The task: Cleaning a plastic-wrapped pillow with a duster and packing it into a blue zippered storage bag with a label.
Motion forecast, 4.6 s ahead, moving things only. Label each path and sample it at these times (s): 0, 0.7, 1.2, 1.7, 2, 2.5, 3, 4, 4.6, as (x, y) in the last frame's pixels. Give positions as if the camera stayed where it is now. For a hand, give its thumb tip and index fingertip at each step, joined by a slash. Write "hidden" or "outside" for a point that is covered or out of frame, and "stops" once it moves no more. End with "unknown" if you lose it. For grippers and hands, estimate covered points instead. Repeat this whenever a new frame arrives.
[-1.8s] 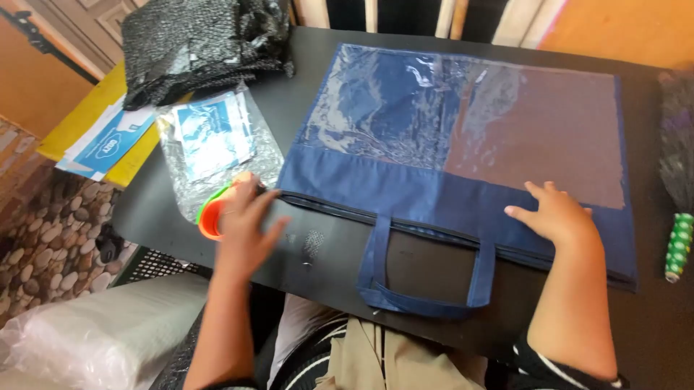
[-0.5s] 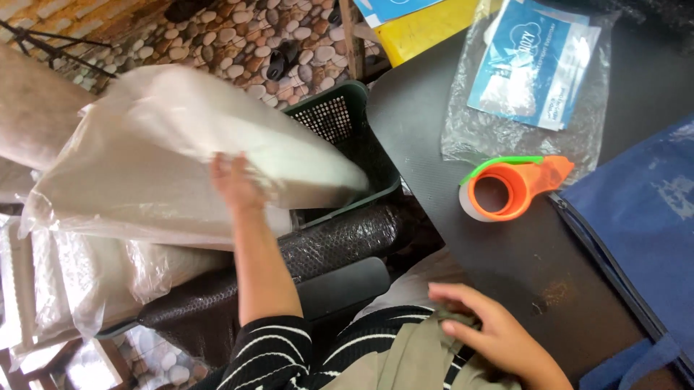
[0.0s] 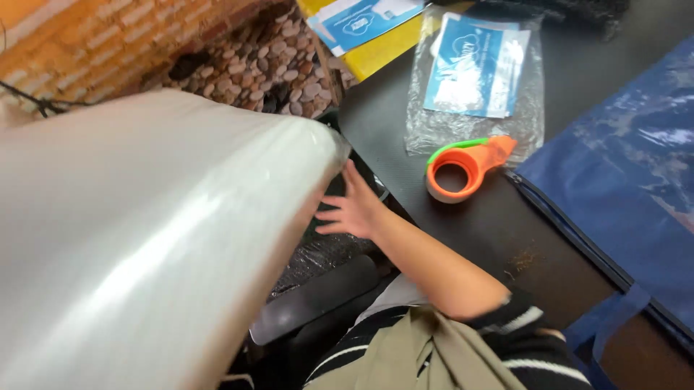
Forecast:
white plastic-wrapped pillow: (297, 188) outside outside outside outside outside outside outside outside
right hand: (351, 156)/(341, 171) outside outside outside outside outside outside outside outside

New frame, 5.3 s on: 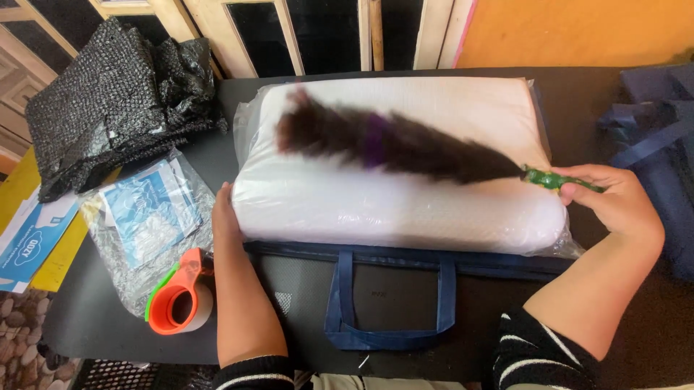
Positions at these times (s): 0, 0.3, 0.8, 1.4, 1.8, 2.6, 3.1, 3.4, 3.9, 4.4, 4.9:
white plastic-wrapped pillow: (399, 168) (398, 162) (391, 164) (388, 159) (389, 161) (390, 162) (394, 167) (395, 153) (416, 115) (406, 164) (404, 164)
feather duster with green handle: (439, 154) (486, 105) (478, 161) (465, 182) (551, 106) (573, 142) (580, 107) (580, 107) (580, 107) (580, 107) (556, 81)
left hand: (227, 184)/(243, 187) (226, 184)/(242, 187) (223, 186)/(239, 188) (223, 187)/(238, 188) (223, 186)/(237, 190) (225, 190)/(234, 193) (194, 199)/(208, 189) (199, 209)/(168, 186) (229, 192)/(236, 202) (225, 188)/(235, 191) (249, 193)/(213, 180)
right hand: (562, 189)/(555, 170) (561, 158)/(562, 151) (600, 206)/(588, 197) (598, 211)/(587, 199) (618, 184)/(618, 177) (591, 206)/(596, 202) (602, 183)/(588, 192) (616, 230)/(619, 203) (651, 163)/(640, 142) (599, 217)/(647, 212) (605, 171)/(610, 152)

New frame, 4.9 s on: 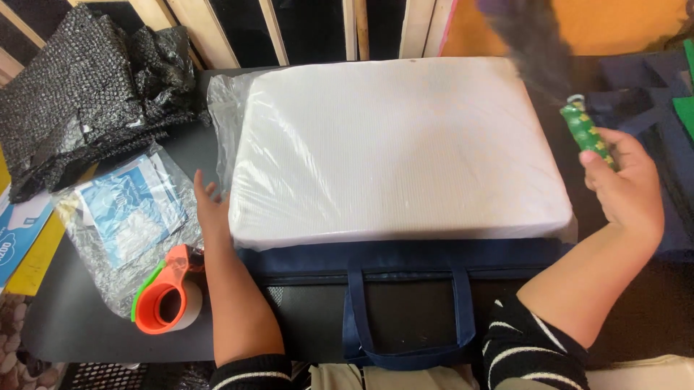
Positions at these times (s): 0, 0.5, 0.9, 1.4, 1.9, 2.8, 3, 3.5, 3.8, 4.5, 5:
feather duster with green handle: (544, 60) (392, 95) (357, 179) (351, 131) (380, 104) (424, 197) (465, 104) (427, 197) (499, 88) (569, 95) (479, 143)
left hand: (236, 184)/(198, 172) (250, 185)/(247, 179) (248, 181)/(246, 179) (247, 180)/(245, 175) (244, 180)/(242, 172) (238, 182)/(238, 168) (236, 184)/(236, 168) (232, 185)/(234, 164) (230, 187)/(232, 163) (221, 190)/(227, 158) (214, 195)/(221, 157)
right hand: (587, 154)/(592, 134) (484, 134)/(483, 124) (459, 174)/(463, 153) (464, 154)/(468, 139) (479, 146)/(480, 130) (551, 185)/(542, 173) (563, 152)/(558, 143) (552, 187)/(543, 176) (566, 146)/(567, 138) (632, 156)/(625, 175) (601, 170)/(598, 186)

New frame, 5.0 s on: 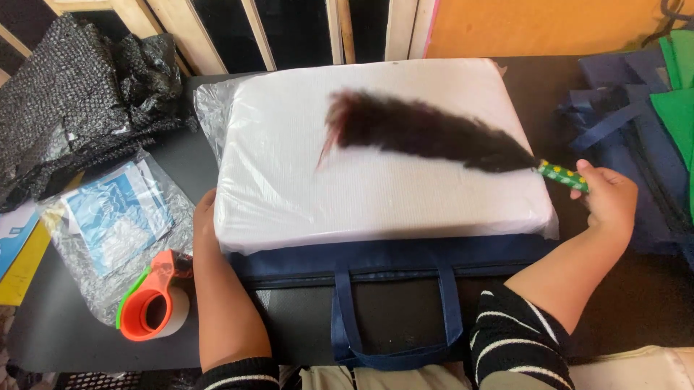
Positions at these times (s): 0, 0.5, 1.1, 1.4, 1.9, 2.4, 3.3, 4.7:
white plastic-wrapped pillow: (377, 154) (372, 152) (374, 152) (376, 151) (388, 145) (392, 135) (384, 101) (443, 198)
feather duster with green handle: (461, 141) (452, 123) (551, 126) (546, 112) stops
left hand: (193, 195)/(202, 159) (177, 202)/(187, 158) (169, 213)/(179, 162) (163, 217)/(174, 162) (132, 240)/(151, 182) (279, 228)/(245, 190) (280, 186)/(252, 180) (328, 184)/(331, 175)
right hand: (579, 163)/(578, 179) (582, 154)/(580, 174) (589, 177)/(596, 187) (532, 160)/(524, 175) (628, 187)/(676, 170) (517, 196)/(523, 188) (495, 146)/(538, 125) (381, 199)/(402, 212)

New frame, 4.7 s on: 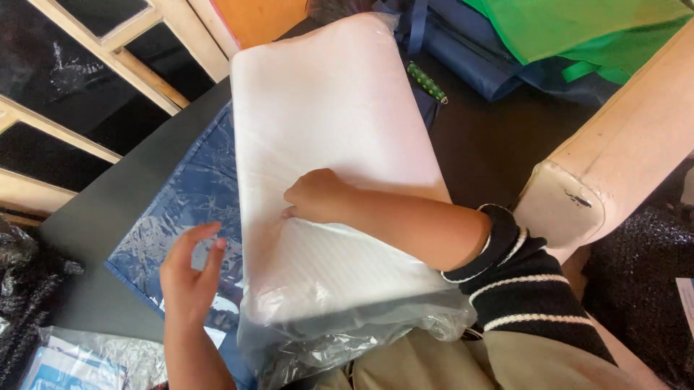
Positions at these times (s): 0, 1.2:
white plastic-wrapped pillow: (331, 173) (325, 158)
left hand: (220, 242)/(218, 231) (262, 251)/(245, 221)
right hand: (282, 214)/(309, 210) (275, 232)/(300, 218)

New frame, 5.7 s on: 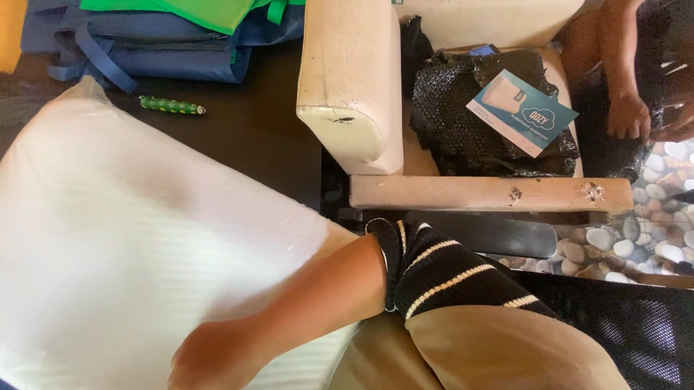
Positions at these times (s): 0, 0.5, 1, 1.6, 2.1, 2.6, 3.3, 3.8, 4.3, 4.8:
white plastic-wrapped pillow: (141, 255) (141, 252) (140, 253) (184, 284) (199, 292) (175, 303) (128, 295) (132, 278) (73, 326) (127, 277)
right hand: outside outside outside/(215, 381) (244, 307)/(261, 275) (275, 358)/(267, 329) outside outside outside outside (287, 335)/(260, 327)

